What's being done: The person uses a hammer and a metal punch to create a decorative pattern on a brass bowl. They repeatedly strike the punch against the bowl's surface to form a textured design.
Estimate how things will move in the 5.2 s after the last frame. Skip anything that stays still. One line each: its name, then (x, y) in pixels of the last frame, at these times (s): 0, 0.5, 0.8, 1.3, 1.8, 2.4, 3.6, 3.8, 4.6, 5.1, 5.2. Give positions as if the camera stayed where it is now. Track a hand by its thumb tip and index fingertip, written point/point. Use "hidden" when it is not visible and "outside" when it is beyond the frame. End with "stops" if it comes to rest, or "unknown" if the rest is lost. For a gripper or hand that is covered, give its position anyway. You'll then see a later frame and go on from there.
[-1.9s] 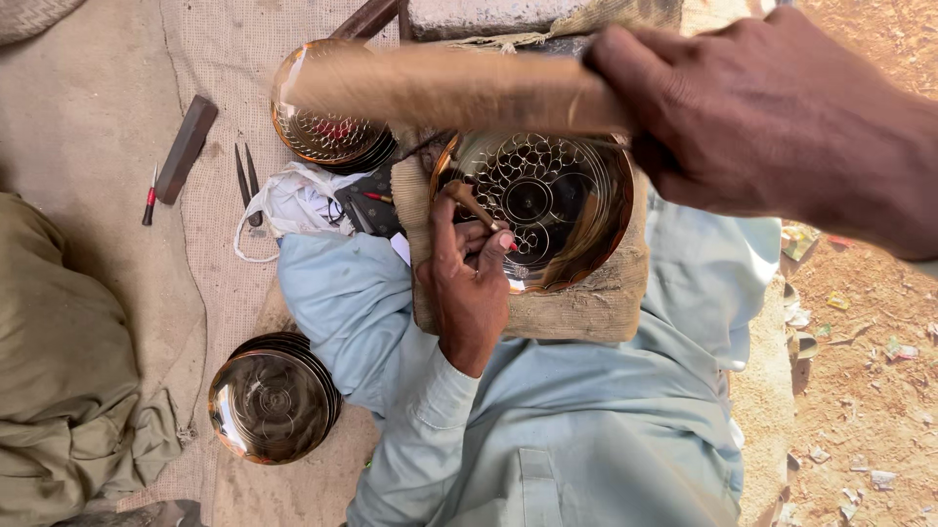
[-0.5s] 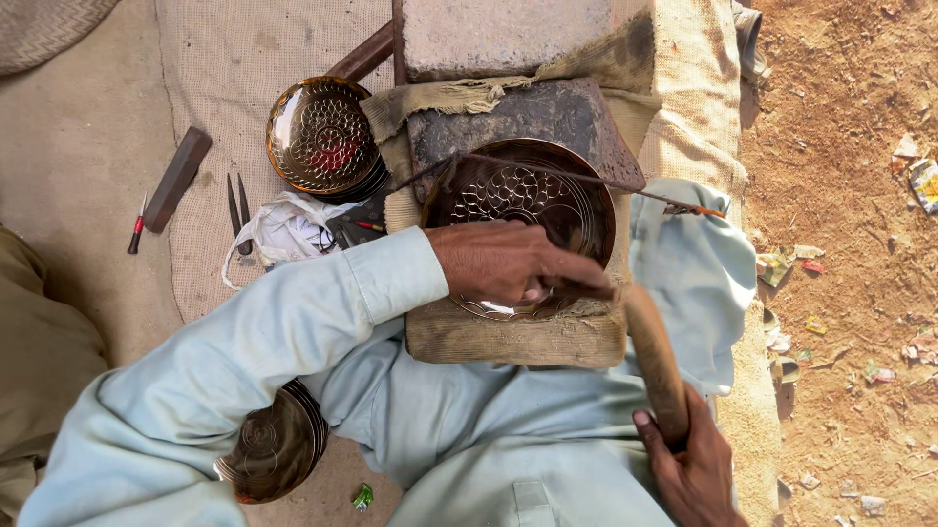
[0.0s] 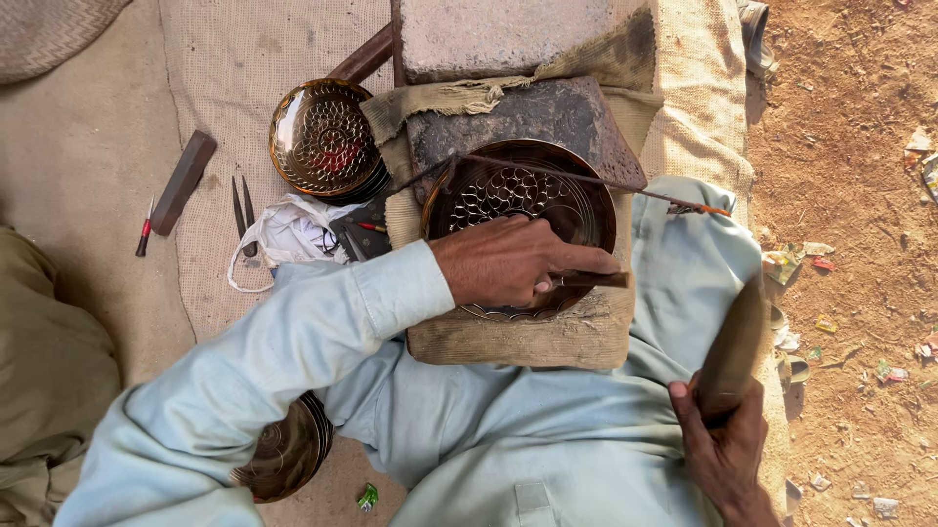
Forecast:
wooden mallet stick: (731, 351) (662, 218) (512, 148) (545, 134) (676, 277) (679, 326) (616, 136) (550, 189) (539, 137) (643, 214) (719, 212)
small punch with red tip: (586, 278) (483, 234) (472, 252) (504, 238) (561, 248) (600, 280) (519, 233) (496, 247) (514, 234) (563, 235) (572, 230)
left hand: (552, 289)/(625, 262) (504, 260)/(468, 210) (505, 263)/(456, 237) (519, 262)/(490, 209) (546, 278)/(590, 225) (554, 287)/(628, 269) (525, 260)/(515, 203) (517, 261)/(483, 225) (527, 257)/(504, 203) (545, 260)/(567, 197) (551, 264)/(581, 203)
right hand: (672, 390)/(710, 363) (693, 282)/(714, 221) (634, 183)/(610, 118) (685, 201)/(677, 163) (698, 342)/(729, 306) (678, 379)/(712, 353) (676, 213)/(672, 160) (673, 196)/(644, 148) (664, 197)/(661, 150) (708, 274)/(721, 224) (699, 292)/(723, 249)

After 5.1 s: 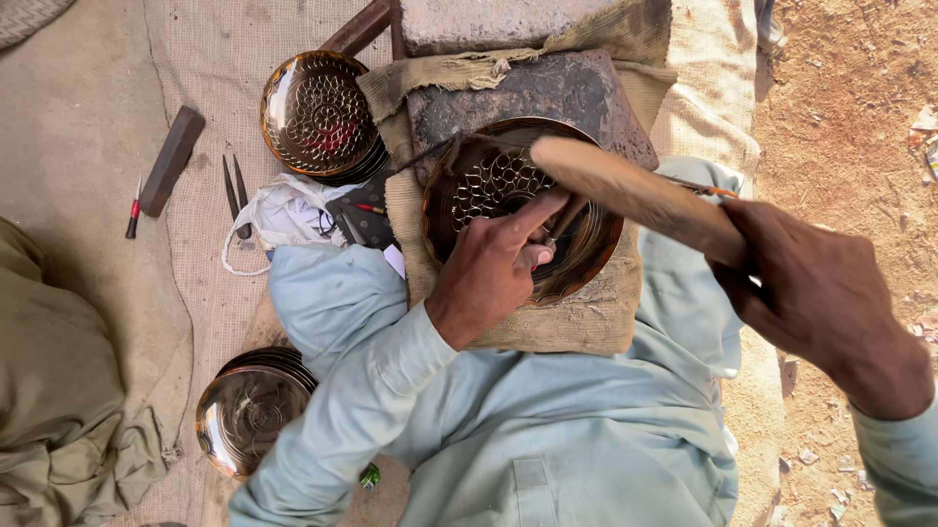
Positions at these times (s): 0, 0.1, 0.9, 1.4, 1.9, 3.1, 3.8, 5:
wooden mallet stick: (645, 201) (723, 199) (698, 293) (772, 282) (630, 178) (515, 169) (643, 129) (682, 238)
small punch with red tip: (564, 222) (573, 218) (604, 245) (606, 251) (549, 216) (505, 228) (546, 203) (599, 230)
left hand: (544, 249)/(569, 183) (551, 252)/(583, 189) (569, 261)/(635, 226) (557, 255)/(629, 233) (539, 240)/(553, 181) (521, 240)/(492, 195) (538, 235)/(544, 173) (554, 236)/(624, 208)
right hand: (710, 262)/(725, 211) (700, 281)/(726, 237) (677, 345)/(715, 320) (688, 316)/(726, 303) (712, 233)/(716, 174) (665, 169)/(641, 125) (700, 226)/(710, 162) (680, 294)/(721, 271)

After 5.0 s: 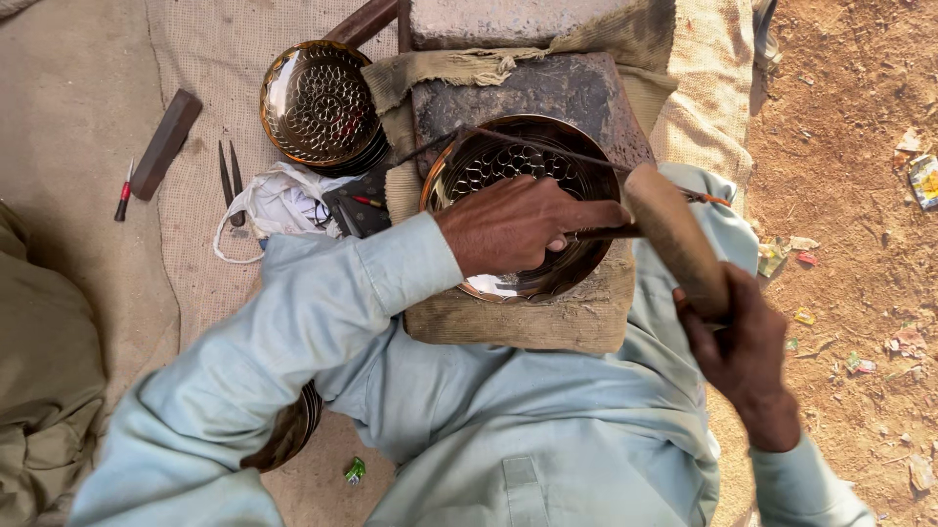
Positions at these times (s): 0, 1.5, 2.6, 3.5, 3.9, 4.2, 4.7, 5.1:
wooden mallet stick: (679, 244) (501, 171) (701, 254) (676, 180) (628, 109) (544, 131) (460, 171) (584, 96)
small punch with red tip: (601, 233) (491, 225) (606, 243) (577, 201) (543, 187) (507, 197) (480, 224) (520, 191)
left hand: (556, 236)/(627, 211) (519, 230)/(484, 211) (560, 241)/(637, 223) (541, 226)/(584, 176) (534, 217)/(542, 154) (517, 218)/(499, 174) (510, 230)/(479, 217) (523, 218)/(520, 161)
right hand: (675, 299)/(715, 278) (655, 173)/(612, 102) (672, 301)/(718, 279) (685, 240)/(722, 195) (689, 167)/(696, 91) (673, 134)/(653, 67) (619, 168)/(587, 88) (701, 153)/(735, 99)

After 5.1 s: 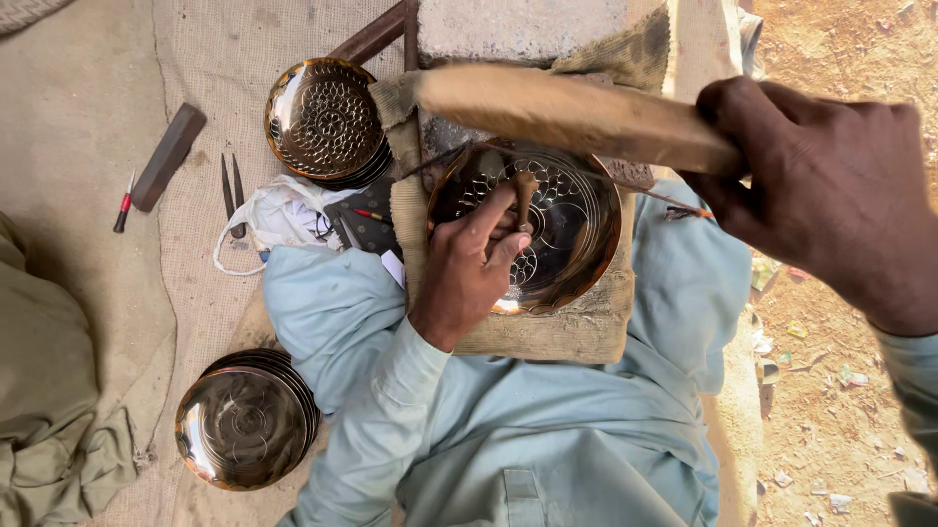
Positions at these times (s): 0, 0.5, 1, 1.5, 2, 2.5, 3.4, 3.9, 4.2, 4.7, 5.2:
wooden mallet stick: (583, 120) (623, 150) (680, 269) (664, 211) (567, 157) (543, 113) (536, 187) (571, 177) (620, 199) (607, 207) (581, 206)
small punch with red tip: (523, 209) (539, 203) (588, 245) (540, 210) (508, 215) (510, 222) (498, 231) (494, 280) (496, 274) (499, 267) (502, 260)
left hand: (526, 235)/(523, 181) (528, 235)/(534, 175) (551, 264)/(606, 227) (533, 241)/(546, 174) (519, 237)/(501, 191) (518, 245)/(511, 190) (515, 244)/(499, 211) (518, 310)/(487, 254) (590, 520)/(599, 474) (619, 506)/(631, 480) (530, 275)/(499, 243)
right hand: (696, 173)/(725, 122) (687, 225)/(699, 184) (655, 321)/(694, 290) (687, 273)/(726, 231) (689, 177)/(671, 113) (652, 184)/(653, 104) (670, 186)/(650, 150) (696, 220)/(688, 171) (687, 256)/(686, 209) (666, 259)/(668, 215) (657, 252)/(659, 200)

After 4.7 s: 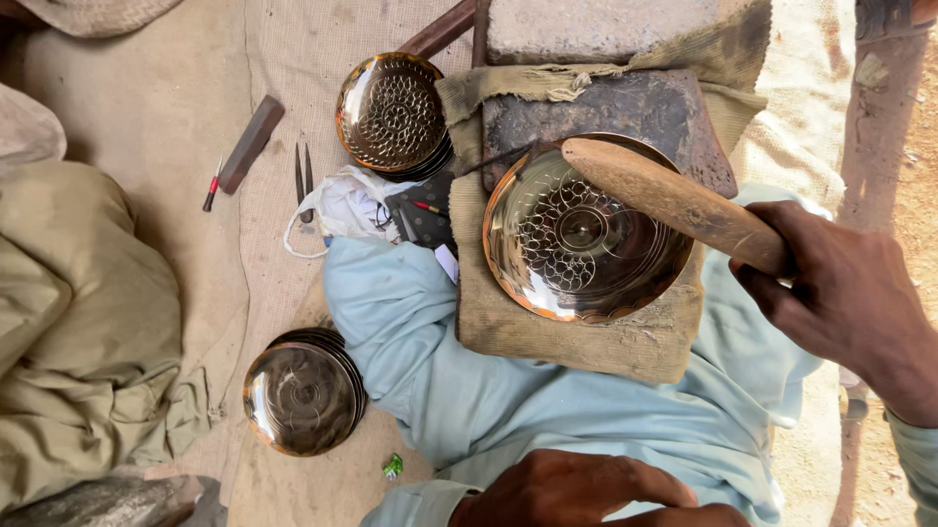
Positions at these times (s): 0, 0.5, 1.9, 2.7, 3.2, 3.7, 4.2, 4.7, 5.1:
wooden mallet stick: (677, 205) (649, 202) (831, 254) (756, 264) (795, 140) (885, 203) (877, 9) (795, 104) (788, 111)
small punch with red tip: (556, 259) (559, 252) (652, 268) (663, 267) (575, 186) (563, 178) (673, 72) (450, 170) (559, 226)
thin metal rod with cord: (628, 172) (628, 172) (628, 172) (628, 172) (650, 143) (649, 123) (727, 32) (621, 177) (627, 181)
left hand: (664, 522)/(679, 497) (587, 270)/(557, 235) (626, 282)/(682, 236) (612, 279)/(690, 243) (582, 219)/(580, 147) (571, 213)/(558, 143) (658, 128)/(693, 41) (459, 198)/(460, 144) (588, 252)/(556, 194)
right hand: (740, 267)/(748, 218) (731, 258)/(740, 201) (782, 313)/(817, 284) (769, 307)/(805, 289) (756, 212)/(774, 194) (847, 264)/(846, 249) (816, 67)/(812, 11) (754, 199)/(769, 176) (784, 218)/(823, 173)

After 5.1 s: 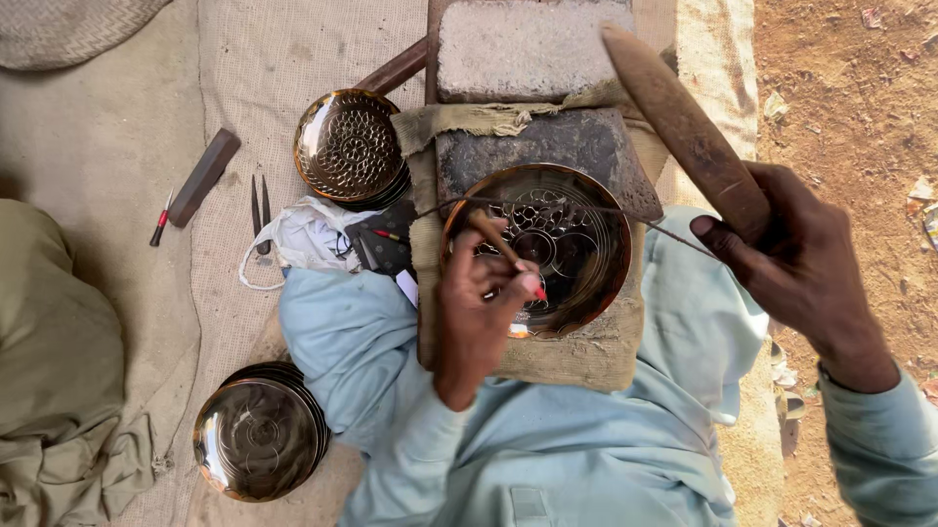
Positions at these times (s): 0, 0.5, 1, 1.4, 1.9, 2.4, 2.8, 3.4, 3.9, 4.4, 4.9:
wooden mallet stick: (689, 139) (481, 173) (560, 203) (647, 234) (746, 336) (786, 318) (714, 267) (607, 195) (487, 198) (598, 159) (632, 224)
small punch with red tip: (506, 252) (501, 263) (536, 256) (584, 262) (612, 299) (609, 290) (599, 271) (507, 253) (519, 252) (549, 248) (565, 253)
left hand: (534, 274)/(501, 223) (533, 268)/(494, 250) (548, 270)/(528, 224) (566, 280)/(602, 224) (576, 300)/(645, 280) (565, 297)/(647, 277) (561, 296)/(620, 247) (537, 262)/(499, 239) (539, 268)/(501, 226) (553, 265)/(542, 213) (555, 270)/(573, 208)
right hand: (698, 230)/(725, 189) (614, 205)/(592, 138) (683, 202)/(676, 173) (727, 276)/(731, 237) (696, 343)/(745, 322) (707, 333)/(744, 327) (697, 302)/(727, 278) (670, 236)/(684, 195) (617, 199)/(602, 158) (696, 225)/(703, 183) (712, 271)/(723, 222)

